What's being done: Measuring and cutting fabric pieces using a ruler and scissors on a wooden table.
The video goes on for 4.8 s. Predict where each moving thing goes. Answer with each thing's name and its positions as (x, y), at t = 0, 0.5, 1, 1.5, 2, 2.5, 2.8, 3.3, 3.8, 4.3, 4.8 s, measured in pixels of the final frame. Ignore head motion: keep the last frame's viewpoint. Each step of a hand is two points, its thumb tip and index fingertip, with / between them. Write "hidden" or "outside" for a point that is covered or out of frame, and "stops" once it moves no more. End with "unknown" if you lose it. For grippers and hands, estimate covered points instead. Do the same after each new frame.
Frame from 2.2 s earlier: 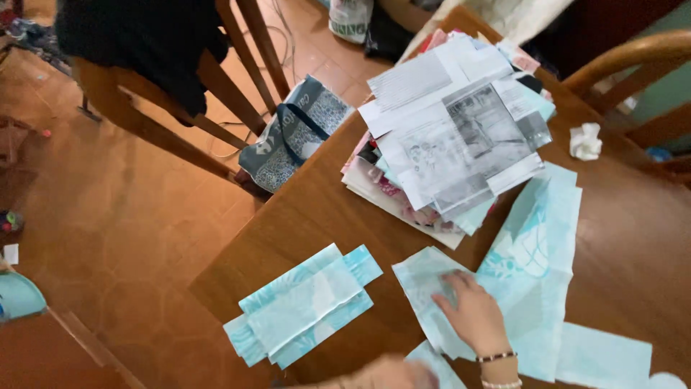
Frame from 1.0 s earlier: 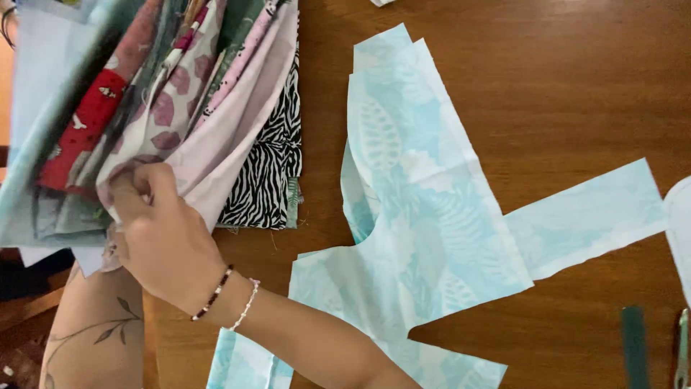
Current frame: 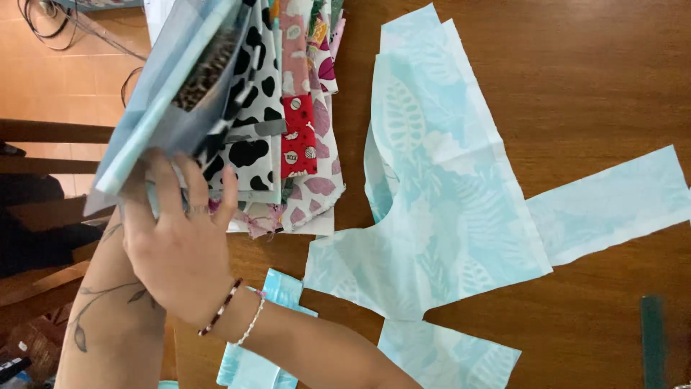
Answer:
stack of patterned fabrics and paper patterns: (216, 108) (232, 121) (248, 120) (283, 309) stops
light blue fabric rectangle: (448, 357) (448, 357) (448, 357) (429, 386) (442, 368) (496, 373) (523, 382) outside outside outside outside
left hand: (169, 57)/(164, 59) (178, 72)/(164, 74) (177, 72)/(164, 75) (329, 329)/(293, 284) outside outside outside outside outside outside outside
right hand: (137, 194)/(130, 186) (181, 241)/(160, 246) (231, 315)/(228, 319) (448, 363)/(437, 359) outside outside outside outside outside outside outside

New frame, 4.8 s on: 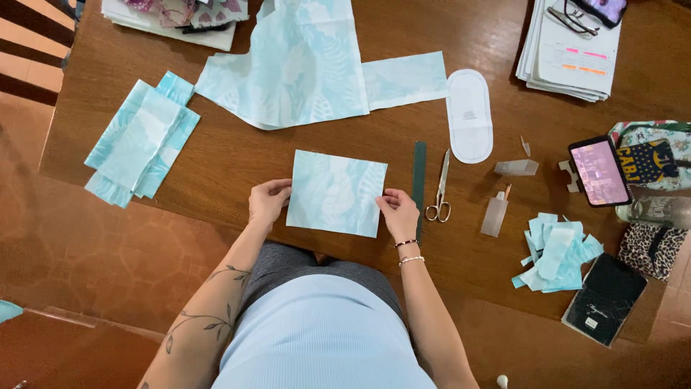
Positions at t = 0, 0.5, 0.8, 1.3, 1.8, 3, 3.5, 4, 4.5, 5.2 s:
light blue fabric rectangle: (336, 192) (336, 196) (337, 188) (332, 192) (213, 145) (120, 109) (131, 110) stops
large irregular light blue fabric piece: (300, 67) (300, 67) (300, 67) (300, 67) (300, 67) (300, 67) (303, 71) (275, 125) (295, 124) (358, 108)
left hand: (291, 190)/(292, 180) (286, 193)/(288, 186) (288, 194)/(291, 187) (304, 196)/(299, 191) (164, 171)/(165, 167) (181, 106)/(163, 78) (265, 163)/(263, 125) (234, 213)/(239, 196) (232, 190)/(238, 176) (283, 122)/(286, 124)
right hand: (377, 200)/(385, 192) (372, 199)/(374, 196) (363, 201)/(369, 196) (358, 207)/(365, 198) (353, 195)/(355, 195) (292, 199)/(296, 197) (334, 178)/(336, 175) (397, 120)/(417, 108) (397, 171)/(403, 164) (392, 215)/(413, 197)

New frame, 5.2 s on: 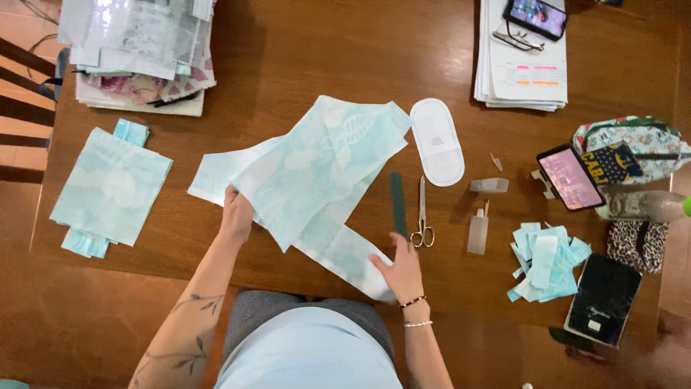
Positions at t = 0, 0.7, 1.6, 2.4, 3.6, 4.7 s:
large irregular light blue fabric piece: (313, 173) (292, 183) (292, 183) (292, 183) (315, 170) (303, 182)
light blue fabric square: hidden (285, 233) (326, 241) (314, 224) (350, 84) (350, 84)
left hand: (251, 186)/(256, 184) (213, 225)/(215, 218) (326, 231)/(323, 221) (300, 215)/(298, 213) (312, 231)/(315, 189) (327, 283)/(339, 229)
right hand: (371, 257)/(390, 235) (359, 239)/(365, 226) (330, 257)/(340, 219) (375, 226)/(376, 212) (389, 230)/(390, 221) (358, 268)/(368, 260)

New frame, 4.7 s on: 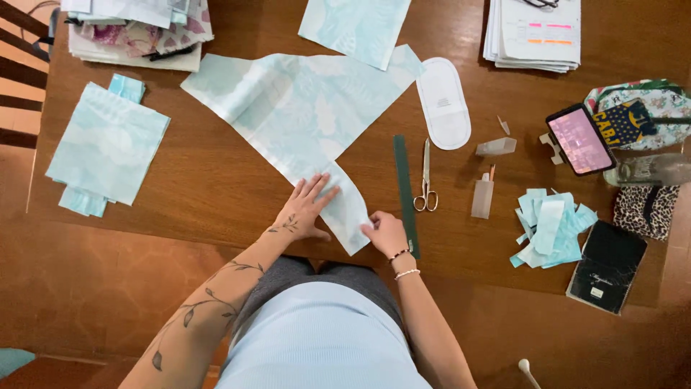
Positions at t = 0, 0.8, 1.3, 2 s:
large irregular light blue fabric piece: (302, 119) (309, 176) (310, 173) (162, 182)
left hand: (327, 242)/(340, 188) (323, 204)/(319, 207) (321, 203)/(312, 198) (183, 152)/(137, 142)
right hand: (359, 229)/(369, 222) (367, 193)/(369, 179) (391, 173)/(405, 155) (436, 171)/(442, 167)

